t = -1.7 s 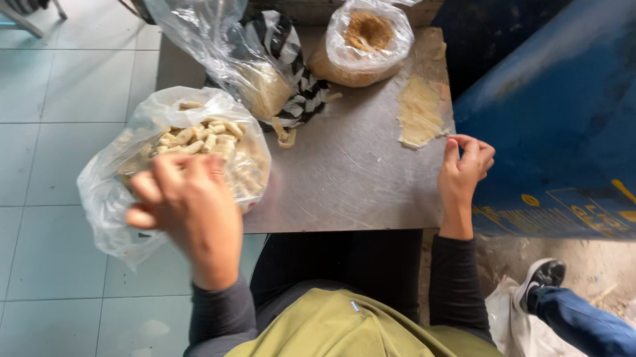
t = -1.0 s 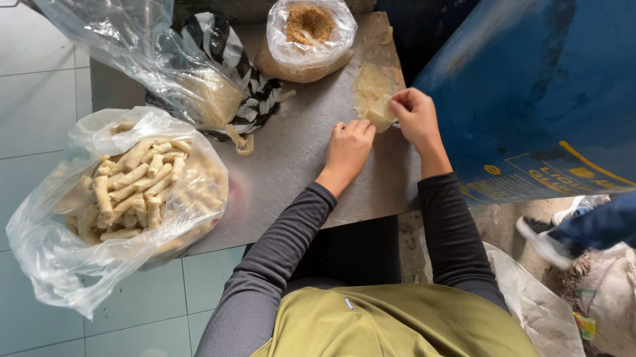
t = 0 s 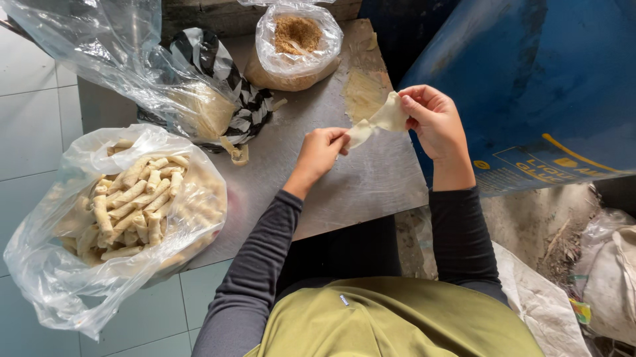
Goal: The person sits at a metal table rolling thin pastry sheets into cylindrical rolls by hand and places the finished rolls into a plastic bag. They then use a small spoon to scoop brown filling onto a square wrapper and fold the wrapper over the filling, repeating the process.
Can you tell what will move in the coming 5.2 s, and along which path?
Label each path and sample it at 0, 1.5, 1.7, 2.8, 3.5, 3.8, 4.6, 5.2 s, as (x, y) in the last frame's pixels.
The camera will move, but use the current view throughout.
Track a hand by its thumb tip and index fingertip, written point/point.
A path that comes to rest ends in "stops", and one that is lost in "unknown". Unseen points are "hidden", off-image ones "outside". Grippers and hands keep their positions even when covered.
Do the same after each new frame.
thin pastry wrapper: (360, 133) (326, 160) (329, 161) (330, 165) (326, 168) (325, 167) stops
thin pastry wrapper: (391, 114) (363, 147) stops
small clear plastic spoon: hidden (304, 48) (308, 47) (332, 40) (345, 154) (336, 167) (362, 125) (306, 42)
left hand: (349, 135)/(352, 132) (316, 151)/(309, 159) (315, 153)/(307, 159) (315, 162)/(309, 158) (310, 170)/(309, 161) (307, 167)/(307, 159) (306, 160)/(308, 155) (319, 167)/(315, 159)
right hand: (403, 94)/(399, 95) (338, 62)/(342, 48) (317, 69)/(325, 37) (356, 26)/(347, 30) (383, 152)/(373, 152) (361, 172)/(356, 168) (399, 136)/(388, 131) (342, 134)/(349, 116)

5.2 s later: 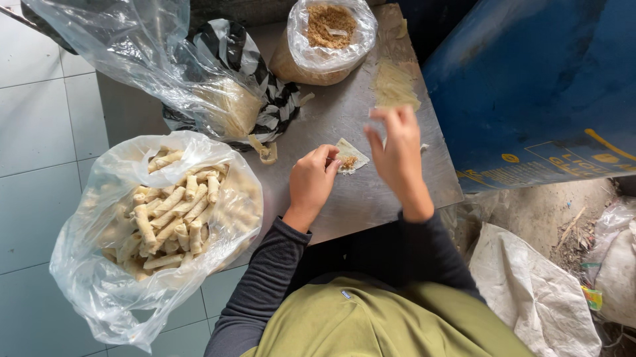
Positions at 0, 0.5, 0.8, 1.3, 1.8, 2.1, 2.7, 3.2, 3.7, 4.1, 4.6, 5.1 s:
thin pastry wrapper: (349, 157) (346, 154) (344, 154) (343, 146) (338, 148) (337, 144) (339, 139) (339, 127) (315, 139) hidden hidden hidden
thin pastry wrapper: (423, 148) (423, 148) (423, 148) (423, 148) (423, 148) (423, 148) (423, 148) (423, 148) (387, 137) (352, 146) (358, 147) (363, 153)
small clear plastic spoon: (338, 32) (338, 32) (338, 32) (338, 32) (338, 32) (338, 32) (338, 32) (338, 32) (338, 32) (338, 32) (348, 11) (356, 22)
left hand: (339, 160)/(335, 152) (343, 162)/(340, 158) (340, 172)/(339, 162) (343, 151)/(338, 148) (336, 154)/(334, 151) (334, 148)/(327, 146) (335, 141)/(332, 140) (333, 112)/(324, 110) (310, 147)/(303, 149) (191, 200)/(158, 202) (350, 160)/(332, 152) (354, 159)/(340, 155)
right hand: (365, 126)/(374, 108) (356, 164)/(359, 153) (350, 167)/(350, 157) (346, 151)/(346, 147) (345, 156)/(347, 153) (339, 145)/(347, 142) (343, 139)/(349, 136) (347, 114)/(353, 112) (383, 143)/(385, 141) (347, 74)/(363, 53) (365, 1)/(362, 5) (393, 2)/(381, 11)

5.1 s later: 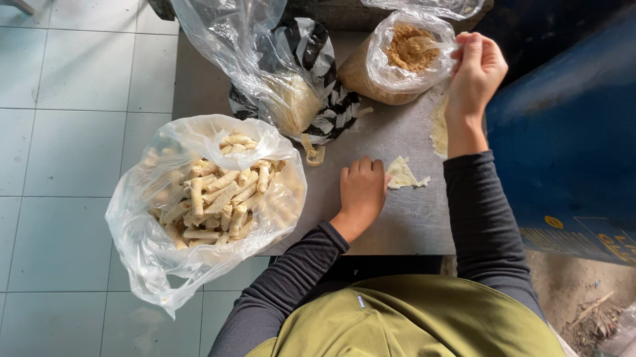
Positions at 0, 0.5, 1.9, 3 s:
thin pastry wrapper: (401, 175) (397, 174) (391, 172) (386, 166)
small clear plastic spoon: (433, 46) (426, 132) (429, 51) (409, 59)
left hand: (390, 178)/(378, 171) (383, 173)/(378, 166) (376, 169)/(375, 162) (375, 181)/(377, 174)
right hand: (475, 34)/(460, 40) (473, 130)/(462, 131) (454, 68)/(455, 56) (383, 184)/(386, 171)

